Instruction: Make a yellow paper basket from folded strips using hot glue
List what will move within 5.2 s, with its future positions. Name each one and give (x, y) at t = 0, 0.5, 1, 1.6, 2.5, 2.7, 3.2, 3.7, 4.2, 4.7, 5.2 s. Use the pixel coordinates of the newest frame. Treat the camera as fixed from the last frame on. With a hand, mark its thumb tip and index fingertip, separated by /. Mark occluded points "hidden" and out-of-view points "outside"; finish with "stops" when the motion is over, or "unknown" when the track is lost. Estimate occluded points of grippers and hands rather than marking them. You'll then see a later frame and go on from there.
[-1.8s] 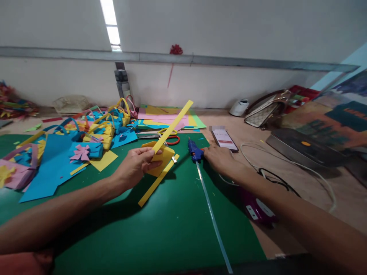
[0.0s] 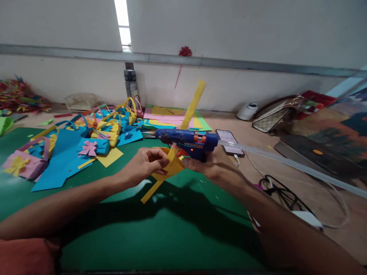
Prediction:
blue hot glue gun: (188, 142) (219, 154) (200, 173) (197, 173) (195, 176) (196, 175) (196, 176) (197, 172) (196, 177) (203, 167) (201, 143)
long yellow paper strip: (188, 120) (153, 125) (150, 121) (152, 120) (153, 122) (155, 125) (152, 120) (155, 126) (153, 121) (151, 122) (146, 112)
folded yellow paper basket body: (170, 165) (163, 156) (158, 148) (159, 149) (159, 148) (159, 149) (158, 147) (160, 148) (159, 147) (157, 145) (155, 141)
left hand: (172, 161)/(167, 165) (164, 147)/(164, 149) (160, 148)/(162, 153) (161, 151)/(163, 157) (159, 152)/(162, 157) (161, 154)/(165, 158) (159, 150)/(161, 154) (162, 154)/(164, 159) (159, 152)/(161, 155) (160, 146)/(161, 151) (157, 141)/(158, 144)
right hand: (179, 157)/(172, 149) (201, 169)/(197, 154) (192, 181)/(186, 162) (189, 182)/(186, 164) (191, 182)/(186, 164) (192, 181)/(187, 163) (193, 182)/(188, 164) (192, 179)/(189, 159) (192, 183)/(186, 163) (195, 174)/(194, 155) (212, 149)/(208, 135)

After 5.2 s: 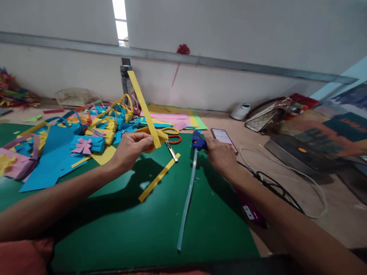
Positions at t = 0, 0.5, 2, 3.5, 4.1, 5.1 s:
blue hot glue gun: (198, 141) (188, 157) (187, 152) stops
long yellow paper strip: (144, 108) (163, 113) (222, 138) (230, 149) (229, 148) (205, 145)
folded yellow paper basket body: (154, 138) (162, 147) (169, 163) (167, 154) (163, 156) (154, 153)
left hand: (156, 138)/(157, 142) (165, 152)/(167, 159) (168, 167)/(165, 156) (165, 162)/(166, 162) (165, 164)/(169, 164) (165, 165)/(170, 167)
right hand: (208, 147)/(205, 133) (198, 161)/(191, 152) (188, 156)/(184, 156) (188, 176)/(185, 178) (184, 175)/(180, 178) (175, 173)/(171, 175)

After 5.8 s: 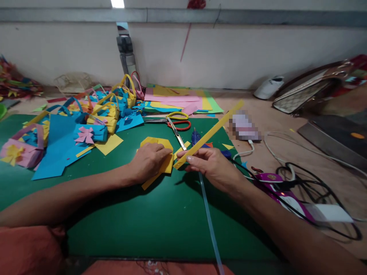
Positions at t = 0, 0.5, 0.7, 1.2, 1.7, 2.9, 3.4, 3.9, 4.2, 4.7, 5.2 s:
long yellow paper strip: (209, 135) (207, 136) (204, 138) (203, 141) (207, 138) (207, 138) (207, 138) (207, 138) (210, 138) (206, 140) (205, 137)
folded yellow paper basket body: (161, 153) (160, 156) (159, 153) (158, 148) (158, 148) (159, 146) (158, 146) (157, 144) (157, 145) (157, 145) (159, 147)
left hand: (166, 154)/(171, 153) (161, 175)/(166, 156) (162, 170)/(167, 152) (170, 166)/(168, 151) (172, 168)/(169, 150) (172, 165)/(168, 152) (172, 162)/(169, 151) (169, 161)/(168, 148) (170, 161)/(169, 149) (172, 164)/(170, 151) (172, 168)/(172, 156)
right hand: (184, 157)/(179, 155) (183, 157)/(179, 155) (181, 159)/(176, 158) (181, 164)/(174, 160) (181, 163)/(174, 159) (179, 167)/(174, 163) (179, 167)/(174, 161) (179, 168)/(173, 163) (180, 168)/(173, 163) (181, 159)/(175, 154) (180, 156)/(179, 158)

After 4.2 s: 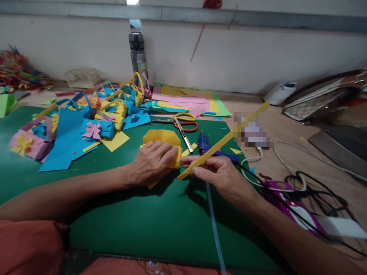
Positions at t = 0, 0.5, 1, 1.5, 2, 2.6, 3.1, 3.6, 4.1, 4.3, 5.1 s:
long yellow paper strip: (222, 142) (218, 144) (216, 140) (213, 142) (256, 142) (262, 143) (264, 142) (250, 141) (238, 139) (241, 137) (271, 129)
folded yellow paper basket body: (165, 145) (165, 146) (167, 148) (168, 146) (168, 145) (175, 150) (175, 150) (182, 163) (170, 177) (172, 176) (185, 173)
left hand: (177, 163)/(177, 150) (179, 166)/(178, 152) (178, 170)/(180, 157) (176, 162)/(180, 155) (174, 162)/(177, 148) (183, 167)/(181, 152) (184, 169)/(179, 151) (195, 179)/(182, 155) (183, 162)/(179, 161) (184, 160)/(180, 160) (195, 166)/(190, 156)
right hand: (190, 170)/(182, 165) (190, 162)/(183, 155) (190, 158)/(187, 160) (187, 164)/(183, 164) (205, 152)/(202, 156) (204, 154)/(201, 157) (203, 154)/(200, 159) (196, 156)/(195, 160) (194, 158)/(193, 161) (196, 159)/(195, 159) (206, 156)/(202, 159)

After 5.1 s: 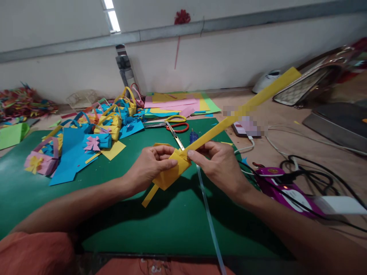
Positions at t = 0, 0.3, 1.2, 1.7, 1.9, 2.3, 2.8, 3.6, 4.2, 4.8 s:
long yellow paper strip: (234, 118) (242, 118) (232, 107) (216, 109) (226, 106) (226, 103) (228, 102) (212, 106) (213, 102) (251, 108)
folded yellow paper basket body: (172, 169) (173, 168) (176, 165) (177, 166) (178, 167) (178, 170) stops
left hand: (180, 161)/(177, 153) (180, 161)/(177, 152) (185, 156)/(184, 154) (186, 154)/(181, 159) (186, 156)/(181, 160) (187, 158)/(184, 162) (189, 157)/(187, 159) (188, 157)/(186, 160) (188, 156)/(181, 161) (186, 151)/(176, 159)
right hand: (187, 150)/(185, 153) (187, 151)/(185, 152) (189, 150)/(186, 153) (191, 141)/(188, 152) (191, 142)/(187, 150) (192, 142)/(188, 152) (191, 144)/(189, 155) (190, 142)/(191, 153) (188, 144)/(188, 155) (187, 150)/(183, 155)

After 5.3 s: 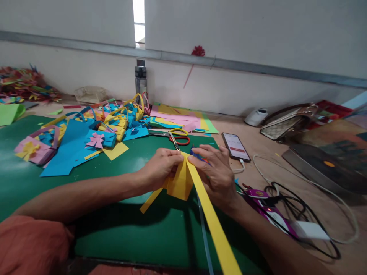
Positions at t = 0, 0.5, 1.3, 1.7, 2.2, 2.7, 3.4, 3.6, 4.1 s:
long yellow paper strip: (209, 210) (186, 202) (178, 202) (173, 207) (173, 206) (175, 209) (175, 211) (178, 212) (185, 213)
folded yellow paper basket body: (181, 179) (179, 169) (184, 161) (189, 163) (187, 163) (186, 162) (186, 160) stops
left hand: (189, 159)/(187, 162) (190, 153)/(188, 157) (192, 156)/(189, 156) (195, 166)/(194, 165) (194, 162)/(192, 165) (196, 166)/(193, 163) stops
right hand: (198, 164)/(187, 159) (195, 167)/(185, 158) (194, 174)/(180, 164) (196, 164)/(203, 161) (203, 161)/(204, 159) (195, 164)/(199, 172) (194, 166)/(200, 173) (195, 164)/(200, 171) (199, 163)/(202, 171)

